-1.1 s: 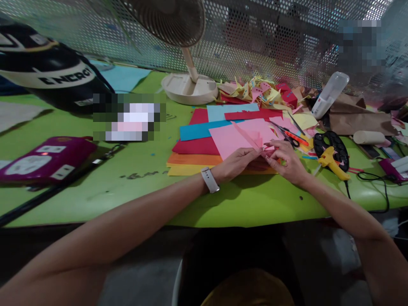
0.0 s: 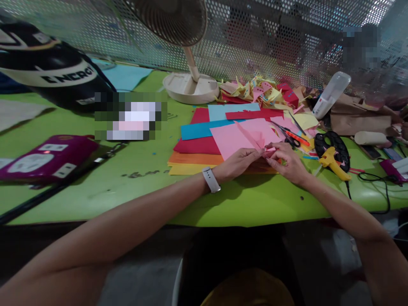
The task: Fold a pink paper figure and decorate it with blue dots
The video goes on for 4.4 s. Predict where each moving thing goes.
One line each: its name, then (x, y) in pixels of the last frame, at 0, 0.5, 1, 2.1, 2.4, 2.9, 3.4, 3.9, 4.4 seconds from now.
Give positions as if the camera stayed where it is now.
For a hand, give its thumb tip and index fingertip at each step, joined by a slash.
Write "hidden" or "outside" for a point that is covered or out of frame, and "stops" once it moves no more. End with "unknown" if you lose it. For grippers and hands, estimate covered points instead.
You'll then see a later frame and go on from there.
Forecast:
pink folded paper figure: (258, 140) (259, 141) (256, 135) (257, 139) (258, 139) (265, 136) (273, 139) (258, 145) (264, 152)
left hand: (269, 152)/(272, 163) (270, 157)/(270, 163) (266, 144)/(267, 152) (268, 151)/(272, 158) (268, 149)/(268, 157) (269, 149)/(263, 158) (260, 152)/(260, 155) (257, 143)/(254, 140) (254, 131)/(259, 133)
right hand: (267, 160)/(269, 164) (266, 160)/(271, 166) (272, 153)/(272, 148) (273, 152)/(270, 166) (274, 150)/(276, 162) (269, 154)/(275, 161) (285, 153)/(281, 143) (273, 154)/(271, 153) (266, 162)/(271, 164)

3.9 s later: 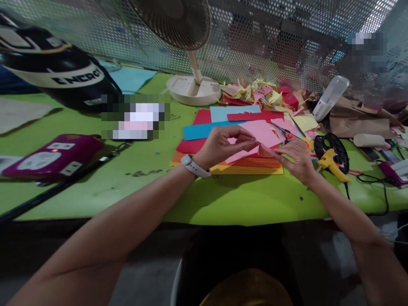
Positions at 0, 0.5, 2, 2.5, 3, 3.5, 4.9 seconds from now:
pink folded paper figure: (258, 146) (264, 153) (260, 154) (258, 148) (261, 148) (262, 148) (255, 151)
left hand: (258, 144)/(255, 141) (255, 132)/(259, 135) (267, 150)/(261, 157) (266, 147)/(265, 153) (267, 151)/(266, 155) (268, 155)/(270, 156) (268, 154)/(265, 156)
right hand: (273, 155)/(271, 154) (266, 162)/(271, 165) (266, 174)/(261, 171) (268, 159)/(271, 164) (271, 153)/(276, 160) (270, 153)/(277, 161) (265, 157)/(270, 165)

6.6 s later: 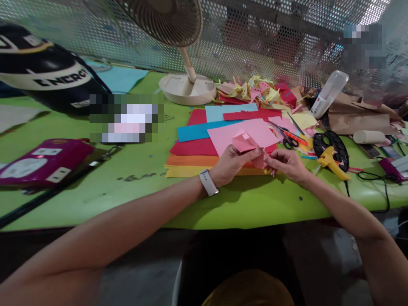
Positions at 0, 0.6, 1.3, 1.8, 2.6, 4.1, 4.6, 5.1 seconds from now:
left hand: (264, 152)/(260, 154) (264, 152)/(261, 155) (263, 149)/(259, 153) (262, 148)/(258, 151) (260, 156)/(264, 158) (270, 159)/(262, 163) (265, 153)/(254, 156) (265, 153)/(257, 157)
right hand: (264, 160)/(267, 165) (265, 161)/(269, 167) (265, 161)/(268, 167) (262, 163)/(269, 168) (270, 154)/(270, 164) (265, 158)/(268, 165) (263, 161)/(266, 168) (263, 161)/(267, 169)

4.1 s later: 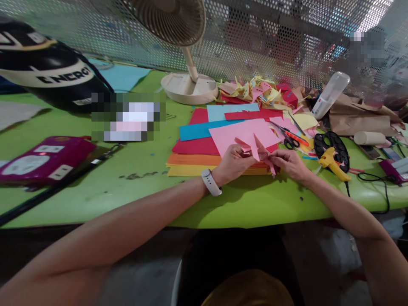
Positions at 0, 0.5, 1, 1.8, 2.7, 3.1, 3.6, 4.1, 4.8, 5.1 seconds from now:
pink folded paper figure: (258, 150) (258, 144) (258, 143) (257, 144) (258, 147) (259, 147) (258, 146) (258, 147) (265, 173) (267, 180)
left hand: (271, 159)/(264, 163) (266, 153)/(256, 156) (267, 153)/(259, 157) (272, 156)/(244, 161) (273, 157)/(247, 163) (273, 156)/(246, 162) (272, 156)/(246, 161) (272, 157)/(250, 164) (267, 165)/(272, 163) (270, 172)/(272, 168)

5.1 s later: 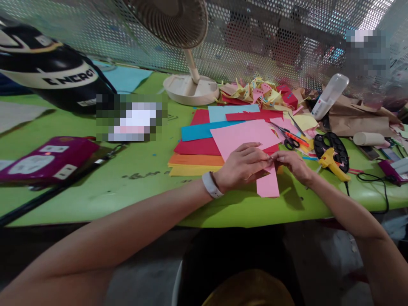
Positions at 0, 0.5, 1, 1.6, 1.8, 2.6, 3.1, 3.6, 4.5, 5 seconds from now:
pink folded paper figure: (268, 179) (247, 134) (255, 139) (269, 144) (274, 148) (276, 164) (266, 141) (262, 138) (250, 143) (245, 144)
left hand: (271, 172)/(273, 168) (265, 146)/(260, 147) (266, 150)/(259, 149) (256, 138)/(260, 138) (260, 146)/(265, 149) (270, 165)/(268, 160) (259, 144)/(254, 144) (260, 149)/(255, 145) (246, 138)/(233, 145) (237, 129)/(235, 132)
right hand: (275, 160)/(268, 164) (278, 153)/(274, 145) (273, 156)/(271, 153) (291, 142)/(286, 139) (293, 140)/(290, 139) (283, 148)/(277, 146) (282, 150)/(278, 134) (276, 147)/(272, 143) (262, 137)/(266, 140) (296, 126)/(293, 125)

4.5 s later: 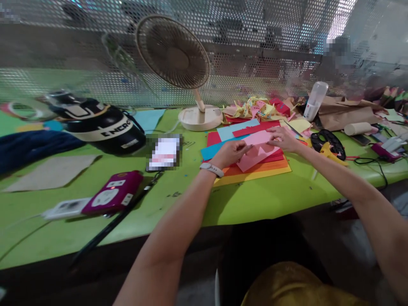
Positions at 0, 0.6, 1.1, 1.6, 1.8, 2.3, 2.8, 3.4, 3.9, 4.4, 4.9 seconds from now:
metal tweezers: (293, 129) (293, 129) (293, 129) (293, 129) (291, 125) (298, 119) (283, 106) (270, 136) (272, 142) stops
left hand: (255, 147)/(244, 155) (245, 141)/(243, 144) unknown
right hand: (266, 144)/(270, 145) (292, 129)/(289, 128) (304, 138)/(302, 138) (300, 132)/(299, 131) (294, 132)/(296, 129) (302, 121)/(301, 122) (284, 99)/(288, 105) (261, 130)/(261, 131) (313, 136)/(306, 131) (331, 160)/(330, 154) (330, 158)/(332, 151)

